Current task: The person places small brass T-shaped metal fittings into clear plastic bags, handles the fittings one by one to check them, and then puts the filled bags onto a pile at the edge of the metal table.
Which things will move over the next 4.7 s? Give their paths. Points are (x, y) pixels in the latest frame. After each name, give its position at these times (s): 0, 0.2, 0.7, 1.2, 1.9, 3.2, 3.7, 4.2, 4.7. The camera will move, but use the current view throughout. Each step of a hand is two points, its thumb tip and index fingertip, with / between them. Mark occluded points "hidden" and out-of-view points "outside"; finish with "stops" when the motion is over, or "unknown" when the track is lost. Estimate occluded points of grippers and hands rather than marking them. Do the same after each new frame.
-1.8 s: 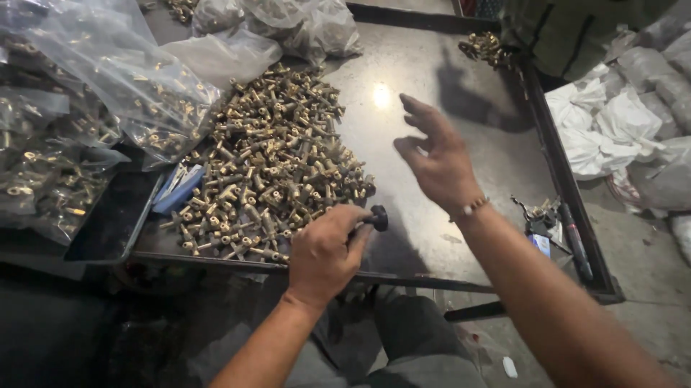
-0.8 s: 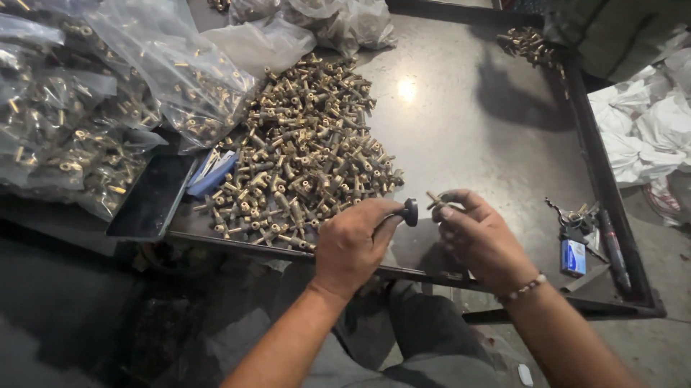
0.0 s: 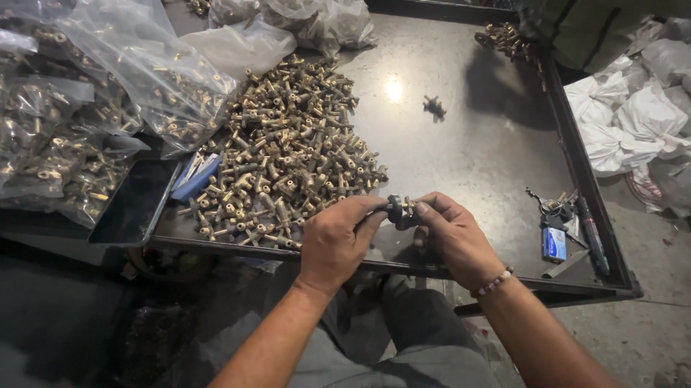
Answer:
brass T-shaped fitting: (434, 106) (434, 106) (434, 106) (434, 106) (434, 106) (406, 213) (405, 217) (408, 217) hidden
left hand: (384, 212)/(382, 201) (384, 212)/(380, 199) (377, 211)/(377, 198) (381, 221)/(384, 210) (377, 219)/(377, 212) (380, 215)/(380, 204) (381, 217)/(382, 204) (380, 222)/(387, 209) (373, 222)/(379, 208)
right hand: (421, 205)/(411, 209) (417, 209)/(408, 213) (407, 222)/(401, 214) (411, 210)/(405, 221) (411, 136)/(419, 109) (416, 211)/(407, 216) (409, 222)/(402, 214) (411, 213)/(407, 228) (400, 164)/(397, 141)

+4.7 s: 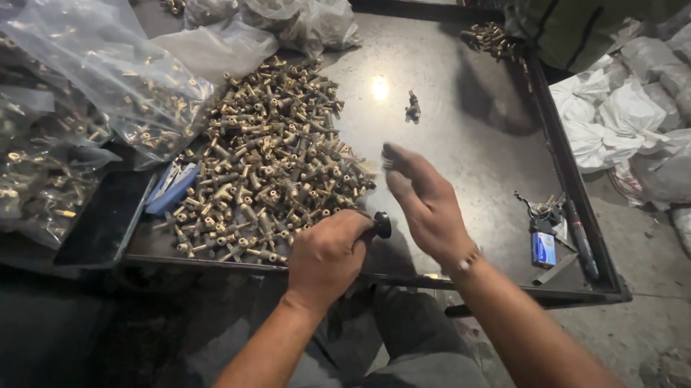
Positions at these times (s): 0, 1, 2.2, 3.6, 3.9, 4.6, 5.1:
brass T-shaped fitting: (412, 106) (407, 196) (397, 227) hidden hidden hidden hidden
brass T-shaped fitting: hidden hidden (396, 115) (398, 119) (404, 194) (402, 223) (400, 228)
left hand: (363, 237)/(370, 223) (370, 226)/(368, 216) (375, 235)/(375, 216) (364, 230)/(365, 221) (369, 224)/(364, 214) (372, 229)/(369, 214) (375, 234)/(375, 220)
right hand: (390, 176)/(387, 151) (412, 199)/(411, 194) (403, 235)/(400, 226) (396, 128)/(403, 120) (407, 202)/(406, 194) (410, 229)/(403, 222) (406, 239)/(402, 225)

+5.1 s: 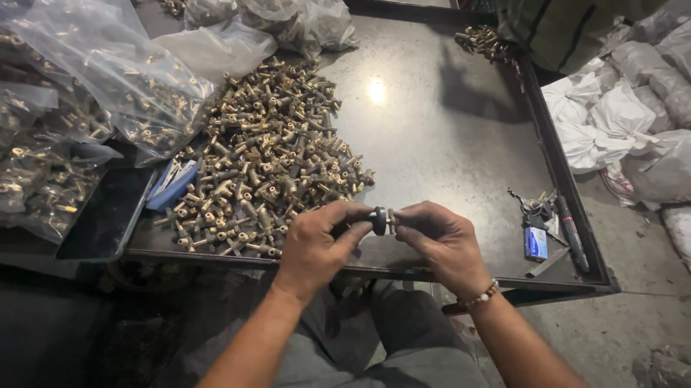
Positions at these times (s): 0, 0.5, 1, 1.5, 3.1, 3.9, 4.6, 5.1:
black round-headed gauge tool: (379, 221) (385, 225) (377, 225) (385, 223) (381, 213) (372, 211) (371, 214) (371, 205)
brass T-shaped fitting: hidden hidden hidden hidden (416, 159) (416, 159) (383, 172) (386, 207)
left hand: (369, 227)/(369, 213) (371, 234)/(377, 220) (366, 224)/(370, 215) (371, 231)/(375, 220) (371, 225)/(369, 211) (362, 222)/(362, 210) (363, 222)/(361, 211) (360, 214)/(356, 200)
right hand: (400, 232)/(396, 219) (401, 229)/(394, 225) (392, 235)/(390, 223) (404, 222)/(395, 221) (482, 250)/(493, 209) (419, 171)/(428, 160) (389, 175)/(399, 169) (412, 205)/(403, 197)

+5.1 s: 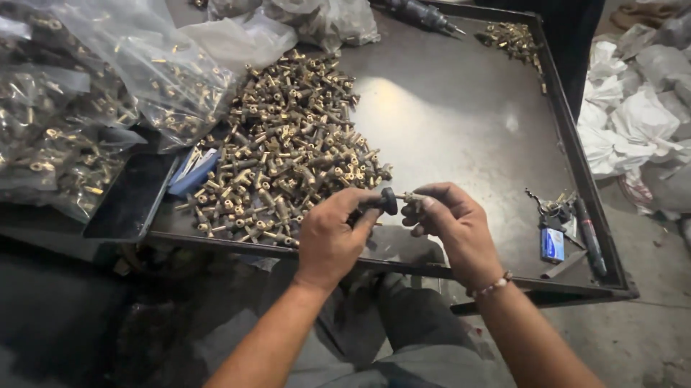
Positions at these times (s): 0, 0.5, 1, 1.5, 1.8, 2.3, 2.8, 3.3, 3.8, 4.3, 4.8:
black round-headed gauge tool: (388, 200) (387, 203) (396, 213) (387, 214) (390, 209) (394, 212) (391, 215) (385, 215) (391, 211) stops
brass T-shaped fitting: (412, 200) (416, 208) (421, 218) (424, 214) (424, 210) (427, 215) (428, 217) (432, 217) (428, 215) (443, 199) hidden
left hand: (377, 210)/(373, 195) (374, 211)/(376, 198) (386, 218)/(386, 204) (376, 211)/(381, 199) (377, 212)/(379, 193) (379, 217)/(384, 203) (380, 217)/(380, 204) (374, 209)/(379, 199) (375, 217)/(381, 203) (379, 215)/(379, 203) (379, 213)/(376, 207)
right hand: (427, 203)/(418, 194) (417, 210)/(410, 203) (411, 221)/(408, 209) (404, 225)/(404, 214) (404, 219)/(406, 208) (404, 217)/(397, 217) (402, 220)/(396, 215) (398, 228)/(397, 215) (405, 217)/(402, 212) (424, 197)/(417, 194) (345, 136)/(362, 92)

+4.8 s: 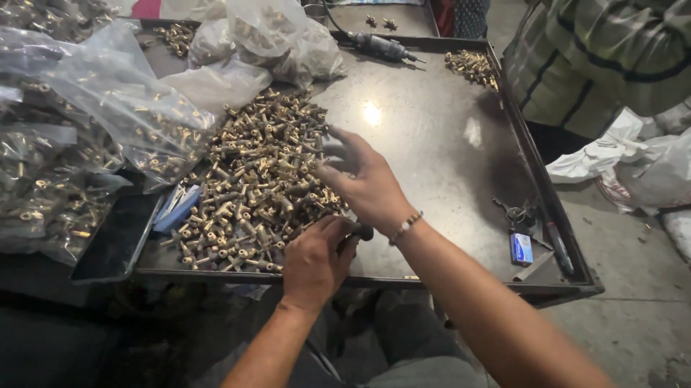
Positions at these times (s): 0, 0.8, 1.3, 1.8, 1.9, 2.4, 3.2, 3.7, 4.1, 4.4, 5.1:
black round-headed gauge tool: (365, 231) (365, 226) (362, 222) (355, 219) (351, 218) (351, 215) (351, 212) (360, 221) (364, 223) (365, 222) (368, 232)
brass T-shaped fitting: hidden hidden hidden hidden hidden hidden hidden (458, 129) (458, 139) (425, 174) (384, 235)
left hand: (356, 236)/(353, 230) (356, 237)/(355, 224) (352, 233)/(349, 220) (344, 230)/(340, 217) (342, 228)/(336, 215) (341, 228)/(335, 212) (341, 225)/(335, 211) (354, 230)/(349, 220) (358, 233)/(355, 221) (358, 231)/(355, 218) (360, 238)/(358, 227)
right hand: (318, 169)/(331, 127) (360, 204)/(358, 184) (359, 210)/(358, 186) (348, 226)/(355, 186) (349, 236)/(354, 188) (348, 257)/(348, 193) (347, 244)/(346, 193) (443, 167)/(455, 137) (455, 144)/(462, 134) (429, 176)/(427, 170) (394, 233)/(385, 236)

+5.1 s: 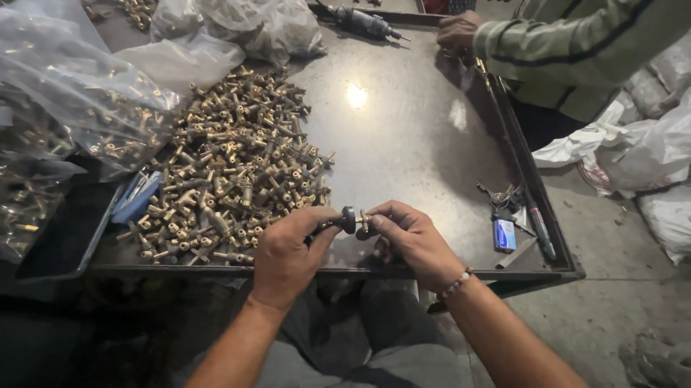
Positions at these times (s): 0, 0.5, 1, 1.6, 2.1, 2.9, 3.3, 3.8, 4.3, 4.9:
black round-headed gauge tool: (348, 220) (354, 226) (353, 227) (352, 233) (355, 230) (353, 229) (355, 235) (356, 227) (356, 231) (345, 234)
brass T-shaped fitting: (365, 222) (366, 227) (365, 228) (363, 233) (366, 231) (368, 232) (370, 239) (369, 229) (369, 234) (359, 235)
left hand: (339, 226)/(337, 215) (344, 233)/(343, 217) (341, 236)/(341, 219) (340, 238)/(341, 222) (342, 239)/(344, 224) (343, 237)/(341, 223) (341, 232)/(345, 224) (345, 237)/(344, 215) (343, 240)/(345, 223) (334, 228)/(339, 221)
right hand: (376, 219)/(366, 222) (371, 229)/(361, 226) (372, 228)/(363, 225) (369, 239)/(365, 226) (372, 222)/(365, 232) (374, 233)/(367, 226) (373, 244)/(368, 232) (374, 233)/(372, 221) (375, 232)/(365, 233) (365, 243)/(362, 232)

